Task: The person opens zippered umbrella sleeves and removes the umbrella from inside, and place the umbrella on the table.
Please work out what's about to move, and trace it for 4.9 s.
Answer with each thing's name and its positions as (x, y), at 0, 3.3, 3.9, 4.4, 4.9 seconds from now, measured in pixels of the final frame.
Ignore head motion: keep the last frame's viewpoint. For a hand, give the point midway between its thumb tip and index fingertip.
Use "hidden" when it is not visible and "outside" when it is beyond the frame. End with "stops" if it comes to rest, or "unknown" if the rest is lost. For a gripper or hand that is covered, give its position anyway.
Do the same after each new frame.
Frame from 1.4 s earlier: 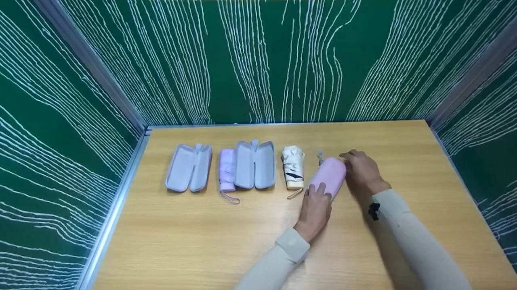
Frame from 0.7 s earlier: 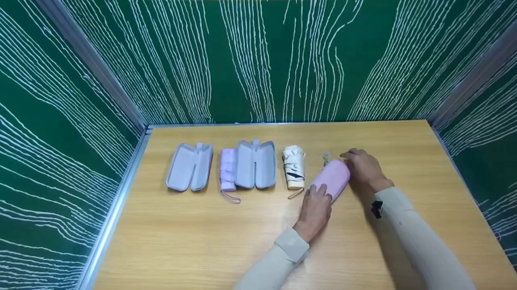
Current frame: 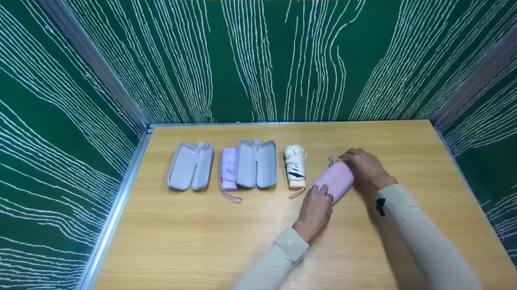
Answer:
pink zippered umbrella case: (332, 184) (337, 188) (339, 190) stops

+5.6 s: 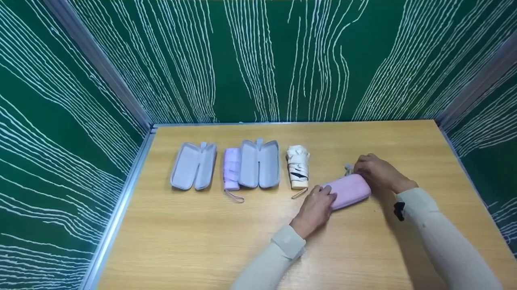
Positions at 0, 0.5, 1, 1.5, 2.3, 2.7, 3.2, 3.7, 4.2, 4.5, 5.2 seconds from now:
right hand: (365, 172) (369, 171) (372, 171) (374, 172) (380, 179) (382, 182) (383, 187) (383, 189) (382, 192) stops

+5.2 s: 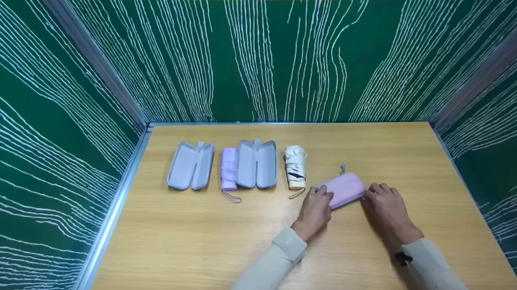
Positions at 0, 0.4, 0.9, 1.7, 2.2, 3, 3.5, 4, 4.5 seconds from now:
right hand: (375, 195) (372, 195) (369, 196) (363, 198) (361, 200) (355, 203) stops

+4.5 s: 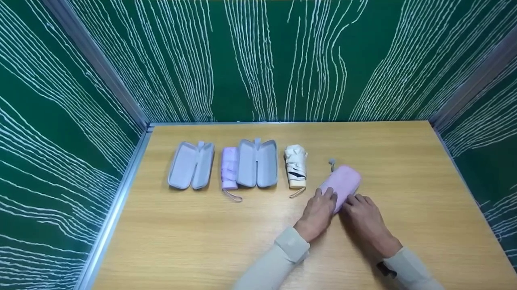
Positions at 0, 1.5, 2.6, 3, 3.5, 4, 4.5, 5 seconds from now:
left hand: (342, 199) (344, 201) (348, 201) (349, 200) (352, 201) stops
right hand: (355, 203) (356, 211) (360, 213) stops

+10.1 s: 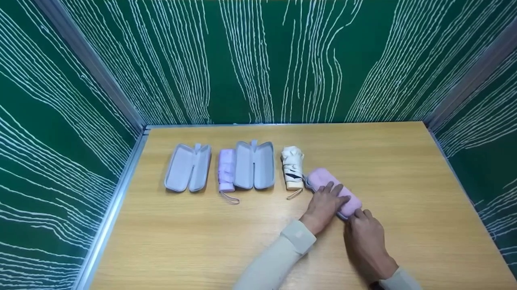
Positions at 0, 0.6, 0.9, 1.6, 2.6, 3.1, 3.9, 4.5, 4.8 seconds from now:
left hand: (352, 198) (353, 199) (354, 199) (350, 195) (343, 192) stops
right hand: (361, 220) (361, 219) (360, 217) (361, 217) (363, 216) (356, 213) (346, 207) (342, 208) (341, 207)

